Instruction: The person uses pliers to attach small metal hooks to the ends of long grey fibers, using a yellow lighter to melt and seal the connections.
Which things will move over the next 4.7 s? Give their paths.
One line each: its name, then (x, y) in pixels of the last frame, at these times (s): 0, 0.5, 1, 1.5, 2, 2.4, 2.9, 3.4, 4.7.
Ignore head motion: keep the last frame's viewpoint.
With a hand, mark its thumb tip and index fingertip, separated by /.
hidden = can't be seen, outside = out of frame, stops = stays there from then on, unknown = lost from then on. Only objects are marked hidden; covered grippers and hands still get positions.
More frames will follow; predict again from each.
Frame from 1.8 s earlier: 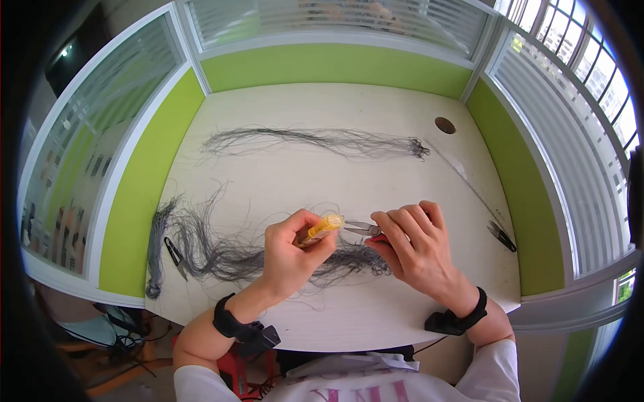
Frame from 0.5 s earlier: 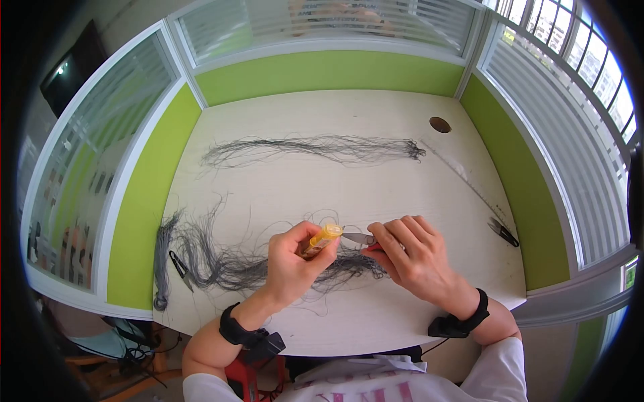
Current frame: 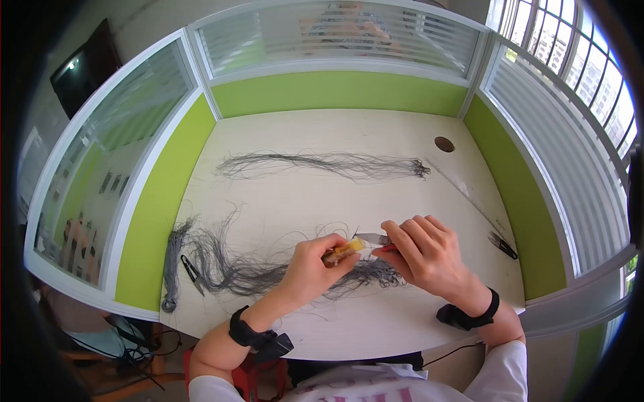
yellow lighter: (343, 250) (335, 231) (331, 227) (317, 221) (352, 254) (305, 218) (335, 230) (349, 267) (356, 275)
red-handled pliers: (384, 241) (375, 259) (384, 263) (397, 236) (380, 212) (372, 230) (375, 237) (383, 228) (369, 240)
metal hook with grey fiber: (355, 234) (344, 254) (355, 257) (369, 230) (348, 205) (344, 218) (344, 224) (355, 213) (342, 223)
left hand: (354, 257)/(347, 249) (345, 241)/(339, 231) (338, 235)/(335, 224) (329, 226)/(319, 209) (362, 264)/(349, 257) (319, 219)/(311, 225) (334, 226)/(330, 237) (370, 275)/(337, 267) (369, 291)/(340, 277)
right hand: (379, 249)/(390, 227) (376, 267)/(383, 244) (384, 267)/(395, 247) (393, 244)/(405, 230) (374, 226)/(388, 211) (362, 241)/(377, 232) (365, 251)/(379, 238) (374, 238)/(388, 229) (361, 246)/(373, 237)

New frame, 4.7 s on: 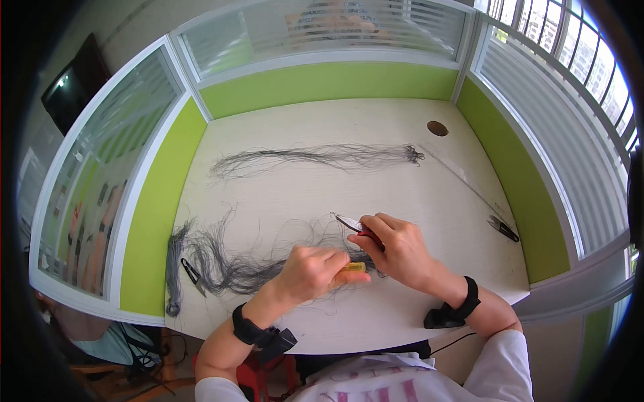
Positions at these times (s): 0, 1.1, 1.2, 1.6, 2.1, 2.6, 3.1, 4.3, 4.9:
yellow lighter: (351, 267) (281, 256) (281, 259) (278, 260) (281, 261) (316, 229) (220, 170) (279, 239) (348, 277)
red-handled pliers: (362, 230) (360, 252) (357, 255) (349, 265) (354, 259) (427, 171) (427, 170) (401, 237) (400, 281)
metal hook with grey fiber: (334, 215) (328, 245) (327, 248) (319, 260) (325, 252) (407, 152) (414, 164) hidden hidden
left hand: (366, 282)/(336, 270) (259, 234)/(277, 278) (255, 235)/(276, 280) (252, 238)/(272, 283) (256, 242)/(274, 286) (342, 239)/(331, 242) (235, 174)/(227, 182) (300, 239)/(285, 239) (356, 281)/(352, 272)
right hand: (354, 237)/(366, 227) (351, 267)/(354, 250) (350, 270)/(352, 252) (342, 282)/(347, 263) (347, 270)/(353, 250) (417, 178)/(431, 166) (426, 177)/(436, 172) (398, 243)/(410, 235) (400, 290)/(413, 280)

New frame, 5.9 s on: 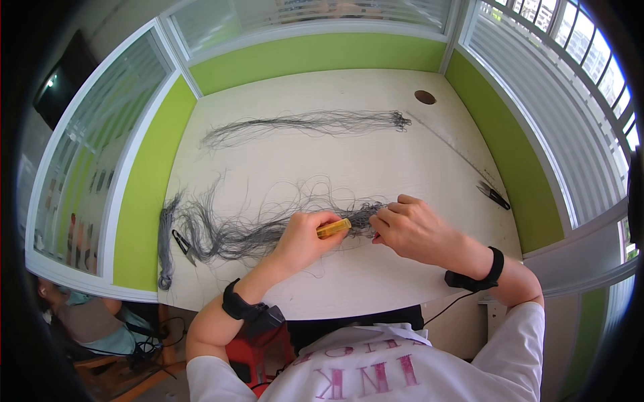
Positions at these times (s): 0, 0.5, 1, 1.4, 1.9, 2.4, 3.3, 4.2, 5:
yellow lighter: (333, 228) (333, 229) (314, 221) (316, 217) (321, 210) (324, 213) (310, 198) (300, 187) (311, 212)
red-handled pliers: (374, 233) (375, 233) (372, 231) (378, 234) (391, 228) (382, 229) (394, 224) (387, 240) (373, 210)
metal hook with grey fiber: hidden (353, 233) (343, 232) (348, 233) (355, 222) (356, 226) (367, 221) (356, 244) (342, 211)
left hand: (347, 232)/(340, 224) (347, 238)/(341, 230) (334, 234)/(328, 232) (340, 228)/(336, 229) (345, 219)/(344, 220) (348, 222)/(342, 224) (322, 200)/(334, 192) (313, 195)/(313, 187) (340, 220)/(340, 212)
right hand: (380, 235)/(386, 229) (380, 242)/(384, 228) (372, 241)/(384, 228) (377, 246)/(390, 235) (389, 238)/(400, 227) (379, 241)/(390, 229) (390, 237)/(402, 226) (388, 253)/(394, 233) (371, 227)/(375, 206)

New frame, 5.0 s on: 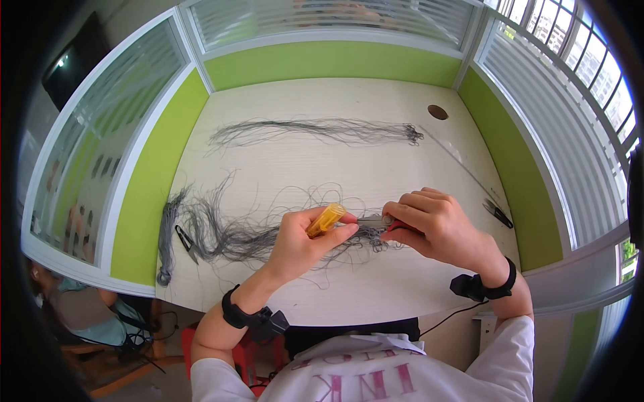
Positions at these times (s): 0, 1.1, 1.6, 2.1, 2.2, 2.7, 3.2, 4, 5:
yellow lighter: (325, 220) (313, 219) (314, 220) (323, 204) (341, 221) (308, 195) (309, 205) (344, 234) (352, 242)
red-handled pliers: (388, 222) (373, 221) (372, 222) (384, 221) (380, 218) (383, 238) (378, 196) (371, 202) (373, 210)
metal hook with grey fiber: (357, 221) (343, 214) (343, 215) (353, 215) (349, 213) (355, 236) (347, 189) (340, 192) (345, 197)
left hand: (354, 230)/(354, 222) (338, 222)/(333, 221) (340, 222)/(334, 224) (333, 214)/(331, 201) (349, 229)/(347, 214) (319, 198)/(312, 185) (332, 214)/(319, 201) (357, 246)/(332, 236) (361, 252)/(337, 243)
right hand: (385, 239)/(391, 218) (373, 230)/(380, 211) (371, 234)/(380, 213) (385, 233)/(395, 209) (380, 226)/(389, 203) (382, 247)/(391, 230) (373, 206)/(383, 191) (363, 215)/(377, 202) (365, 216)/(377, 216)

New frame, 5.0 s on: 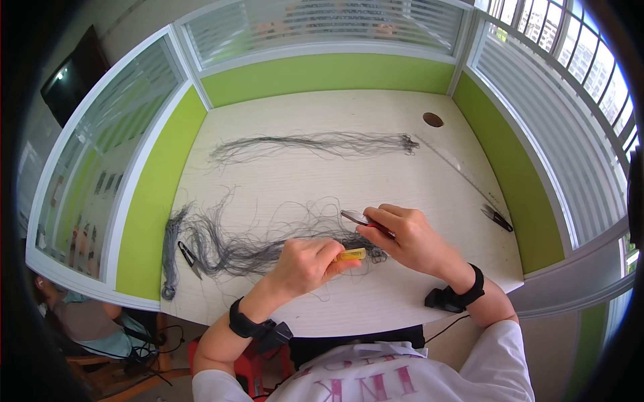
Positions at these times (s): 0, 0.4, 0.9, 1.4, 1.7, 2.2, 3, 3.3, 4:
yellow lighter: (349, 255) (365, 279) (331, 230) (333, 228) (333, 239) (297, 220) (205, 148) (199, 149) (255, 172)
red-handled pliers: (369, 223) (413, 174) (374, 221) (371, 239) (391, 221) (431, 166) (415, 140) (416, 138) (425, 135)
metal hook with grey fiber: (341, 211) (393, 154) (355, 240) (348, 249) (364, 239) (411, 183) (407, 152) (409, 151) (415, 146)
left hand: (358, 264)/(334, 256) (373, 292)/(350, 279) (325, 237)/(337, 246) (327, 232)/(340, 242) (343, 243)/(339, 243) (310, 222)/(300, 218) (220, 154)/(202, 149) (210, 152)/(197, 151) (269, 174)/(258, 177)
right hand: (361, 230)/(374, 229) (403, 181)/(417, 193) (361, 244)/(357, 226) (352, 260)/(358, 229) (371, 242)/(374, 219) (416, 186)/(420, 171) (413, 155)/(417, 147) (413, 154)/(417, 147) (421, 146)/(423, 146)

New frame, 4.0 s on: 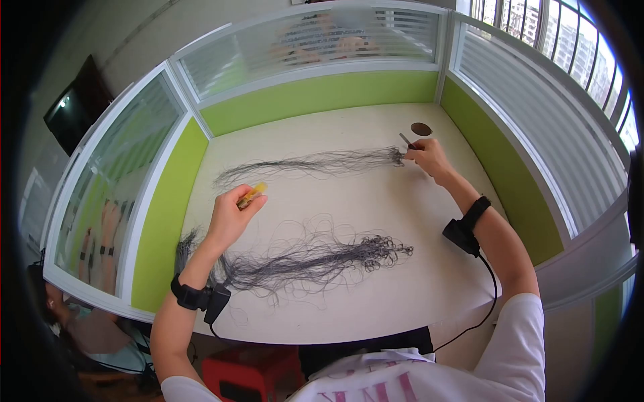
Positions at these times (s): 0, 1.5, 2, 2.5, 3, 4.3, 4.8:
yellow lighter: (252, 195) (316, 237) (313, 248) (313, 255) (317, 258) (321, 262) (327, 267)
red-handled pliers: (411, 145) (376, 280) (375, 255) (380, 265) (373, 267) stops
metal hook with grey fiber: hidden hidden (368, 266) (368, 266) (356, 266) (346, 258) (348, 262)
left hand: (263, 196)/(254, 200) (323, 245)/(318, 240) (323, 256)/(318, 251) (326, 265)/(322, 257) (331, 263)/(327, 257) (335, 265)/(331, 260) (336, 268)/(332, 268)
right hand: (408, 156)/(410, 156) (384, 289)/(376, 277) (382, 264)/(373, 252) (386, 273)/(377, 261) (383, 270)/(376, 260) (375, 271)/(374, 256) (375, 270)/(376, 255)

